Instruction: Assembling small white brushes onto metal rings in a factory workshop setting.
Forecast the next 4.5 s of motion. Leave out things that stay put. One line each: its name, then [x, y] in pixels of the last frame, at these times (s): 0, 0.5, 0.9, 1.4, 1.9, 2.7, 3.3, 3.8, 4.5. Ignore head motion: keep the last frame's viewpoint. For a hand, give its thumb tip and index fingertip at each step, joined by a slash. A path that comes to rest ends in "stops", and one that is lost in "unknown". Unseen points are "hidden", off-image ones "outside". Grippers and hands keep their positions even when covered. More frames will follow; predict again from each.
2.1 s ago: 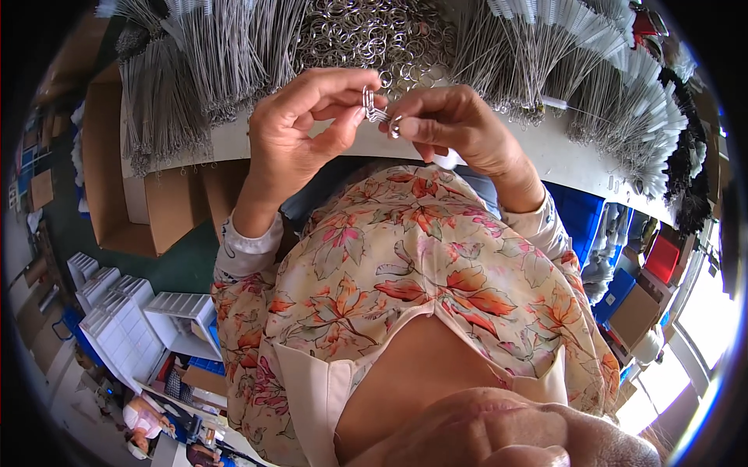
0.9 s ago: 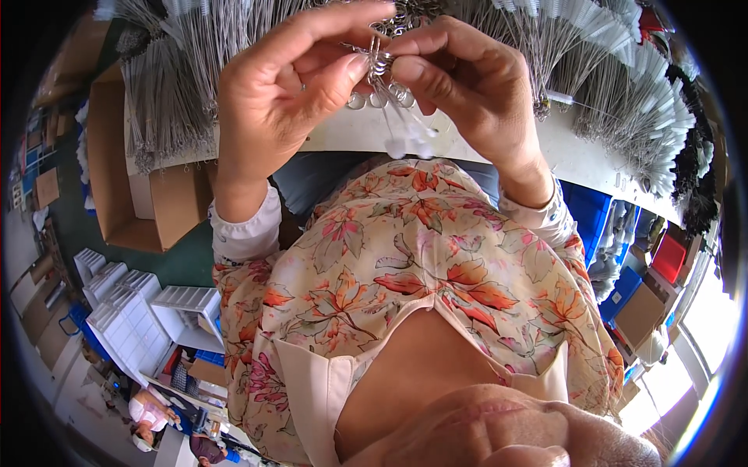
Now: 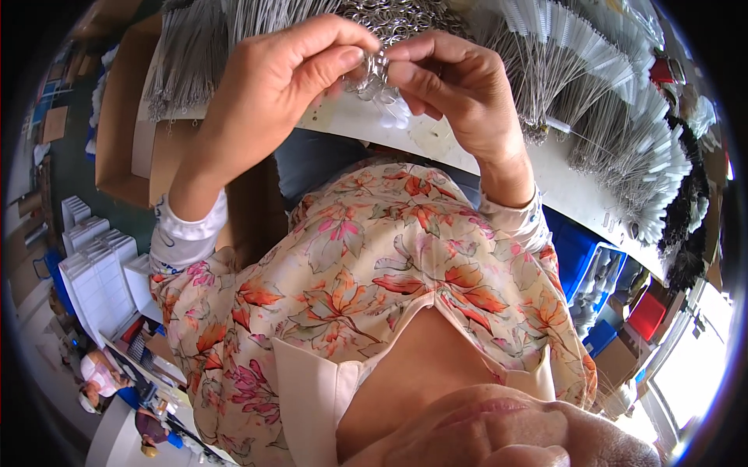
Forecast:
bunch of white brushes on a metal ring: [381, 82] [307, 82] [207, 165] [270, 188] hidden hidden hidden hidden hidden
left hand: [355, 41]/[377, 36] [277, 41]/[306, 38] [161, 130]/[179, 125] [288, 167]/[288, 164] [179, 155]/[175, 150] outside outside outside unknown
right hand: [393, 71]/[383, 63] [328, 79]/[327, 63] [338, 114]/[333, 98] [357, 145]/[352, 138] [363, 150]/[357, 144] [617, 32]/[612, 25] outside unknown

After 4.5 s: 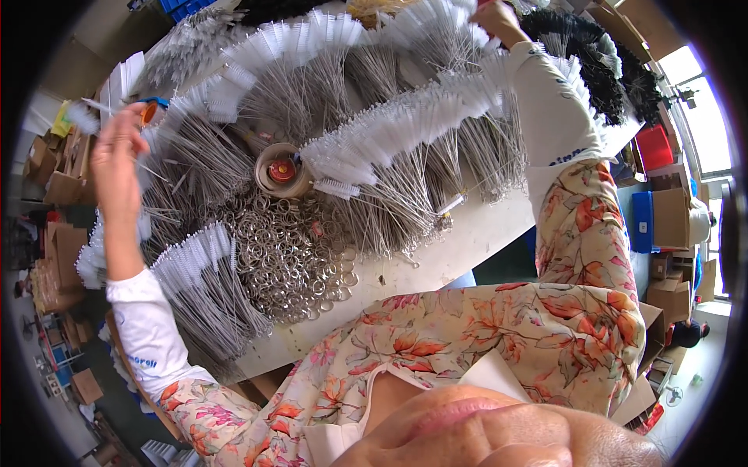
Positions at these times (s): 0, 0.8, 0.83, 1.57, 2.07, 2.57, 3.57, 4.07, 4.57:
bunch of white brushes on a metal ring: hidden hidden hidden [199, 295] [314, 191] [389, 214] [481, 246] [339, 265] [397, 264]
left hand: [124, 116]/[136, 106] [150, 304]/[174, 312] [149, 297]/[173, 304] [192, 253]/[183, 256] [341, 261]/[323, 233] [403, 198]/[402, 171] [348, 287]/[348, 281] [327, 276]/[323, 269] [331, 313]/[325, 295]
right hand: [465, 21]/[477, 22] [354, 4]/outside outside [198, 187]/[198, 203] [176, 131]/[169, 157] [476, 247]/[465, 232] [419, 273]/[414, 272] [345, 295]/[340, 291] [358, 319]/[345, 320]

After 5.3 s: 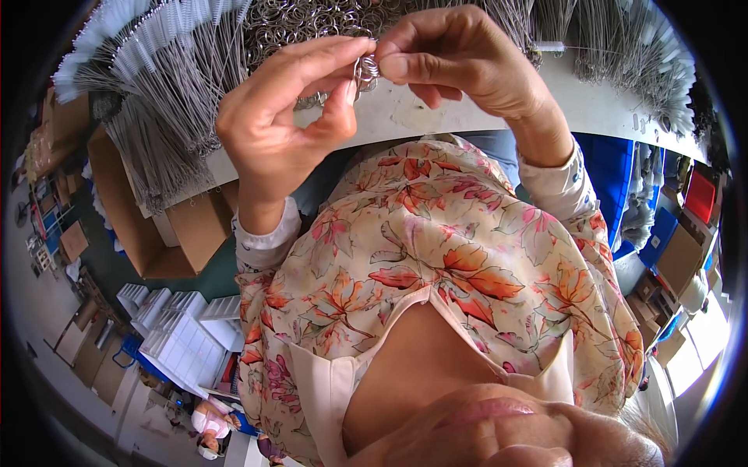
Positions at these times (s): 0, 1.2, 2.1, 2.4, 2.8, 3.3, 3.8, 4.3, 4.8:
bunch of white brushes on a metal ring: [367, 70] [444, 94] stops
bunch of small white wire brushes: hidden hidden hidden hidden hidden [125, 150] [84, 152] [82, 132] [94, 109]
single white wire brush: [549, 47] hidden [543, 47] [574, 42] outside [502, 37] stops
left hand: [350, 75]/[357, 37] [218, 61]/[208, 66] [148, 140]/[144, 146] [147, 145]/[146, 147] [147, 145]/[146, 149] [141, 167]/[142, 167] [112, 162]/[107, 148] [99, 145]/[111, 131] [112, 129]/[136, 111]
right hand: [386, 67]/[377, 73] [475, 5]/[477, 1] [580, 56]/[578, 42] [597, 57]/[595, 47] outside/[586, 5] [614, 7]/[616, 9] unknown

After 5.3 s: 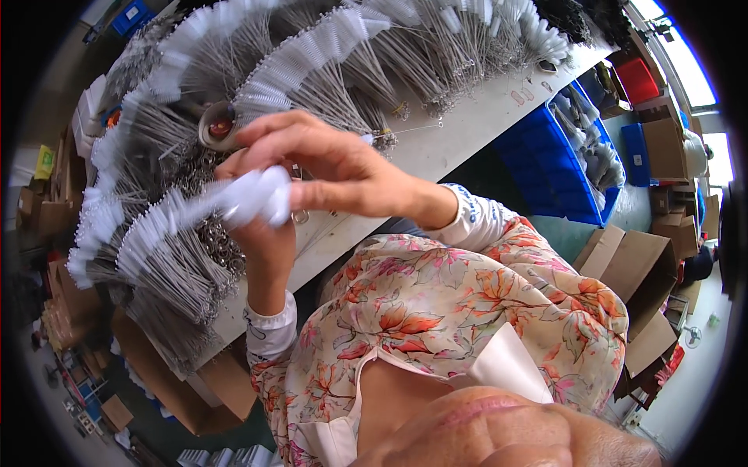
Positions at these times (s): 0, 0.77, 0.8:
bunch of small white wire brushes: [251, 196] [295, 214] [297, 223]
left hand: [283, 170]/[271, 160] [310, 236]/[273, 196] [305, 232]/[282, 209]
right hand: [291, 205]/[251, 167] [302, 223]/[299, 226] [310, 225]/[308, 228]

